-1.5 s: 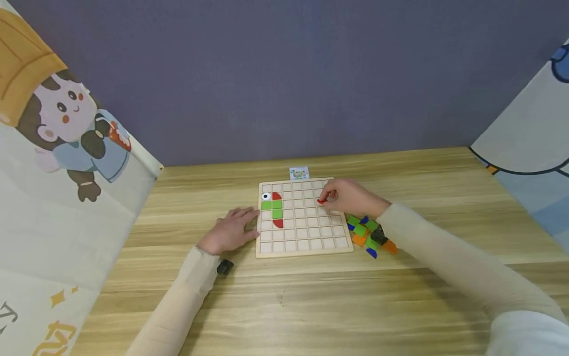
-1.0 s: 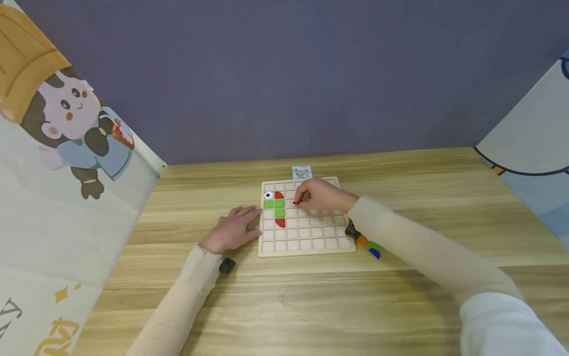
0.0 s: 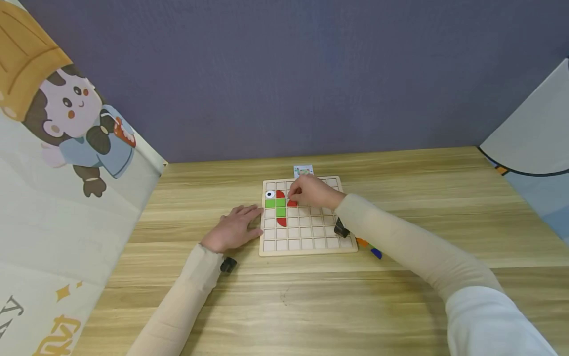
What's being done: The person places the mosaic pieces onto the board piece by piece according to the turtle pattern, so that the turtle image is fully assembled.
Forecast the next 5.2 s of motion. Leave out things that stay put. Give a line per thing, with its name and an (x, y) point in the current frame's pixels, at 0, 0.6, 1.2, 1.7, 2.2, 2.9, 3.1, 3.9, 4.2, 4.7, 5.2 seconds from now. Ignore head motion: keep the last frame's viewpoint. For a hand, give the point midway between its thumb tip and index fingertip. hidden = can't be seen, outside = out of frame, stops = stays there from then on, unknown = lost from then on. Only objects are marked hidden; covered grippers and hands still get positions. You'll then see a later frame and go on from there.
right hand: (291, 200) (293, 204) (299, 201) (334, 198) (365, 206) (381, 218) (380, 220) (380, 221) (377, 218) (358, 207) (357, 204)

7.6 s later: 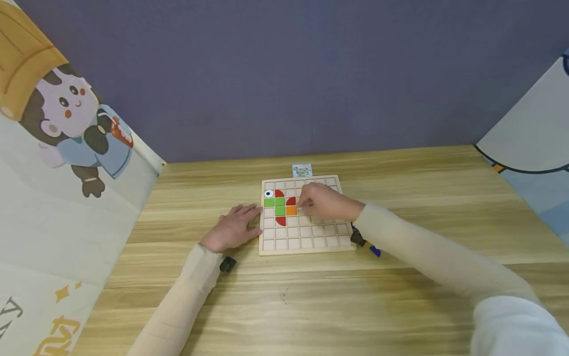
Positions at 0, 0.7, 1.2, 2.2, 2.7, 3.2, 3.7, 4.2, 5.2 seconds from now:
orange square mosaic piece: (399, 220) (399, 220) (397, 220) (392, 220) (357, 214) (318, 214) (294, 220) stops
right hand: (303, 210) (354, 205) (386, 221) (398, 224) (363, 222) (324, 220) (300, 226) (295, 227) (297, 200)

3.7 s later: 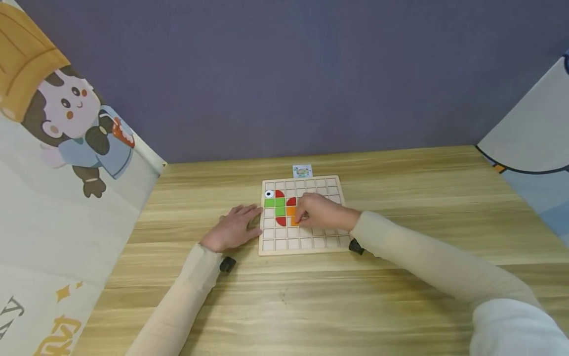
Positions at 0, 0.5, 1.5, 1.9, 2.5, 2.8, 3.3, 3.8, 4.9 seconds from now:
green square mosaic piece: (356, 218) (356, 218) (356, 218) (356, 218) (356, 218) (356, 218) (356, 213) (356, 210) (343, 200)
right hand: (299, 226) (295, 227) (297, 201) (311, 201) (342, 207) (359, 216) (364, 213) (364, 212) (349, 206)

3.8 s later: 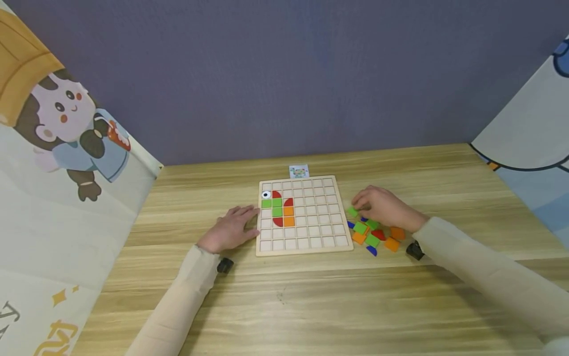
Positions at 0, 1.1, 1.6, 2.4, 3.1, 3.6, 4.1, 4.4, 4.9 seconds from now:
green square mosaic piece: (352, 212) (340, 202) (307, 201) (298, 202) stops
right hand: (360, 214) (345, 208) (313, 205) (303, 206) (303, 205) (303, 206) (323, 205) (349, 218) (366, 238)

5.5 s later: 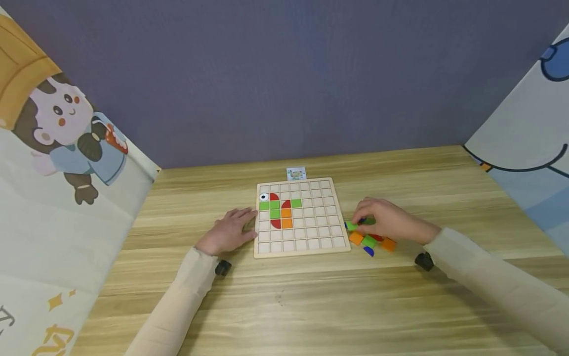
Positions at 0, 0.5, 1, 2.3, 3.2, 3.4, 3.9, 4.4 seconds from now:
green square mosaic piece: (352, 226) (341, 221) (321, 211) (301, 209) (348, 196) stops
right hand: (358, 232) (346, 227) (327, 215) (307, 211) (354, 201) (355, 204) (363, 215) (365, 227)

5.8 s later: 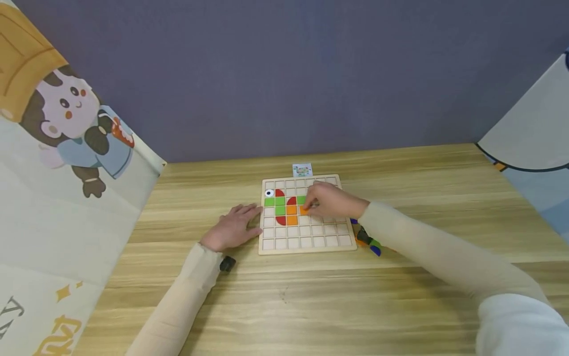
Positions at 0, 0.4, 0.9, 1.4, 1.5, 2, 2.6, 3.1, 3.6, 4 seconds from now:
green square mosaic piece: hidden hidden hidden hidden hidden (356, 206) (352, 205) (320, 218) (303, 219) (303, 219)
right hand: (308, 214) (307, 215) (309, 213) (334, 206) (342, 207) (363, 210) (358, 210) (326, 222) (309, 224) (309, 223)

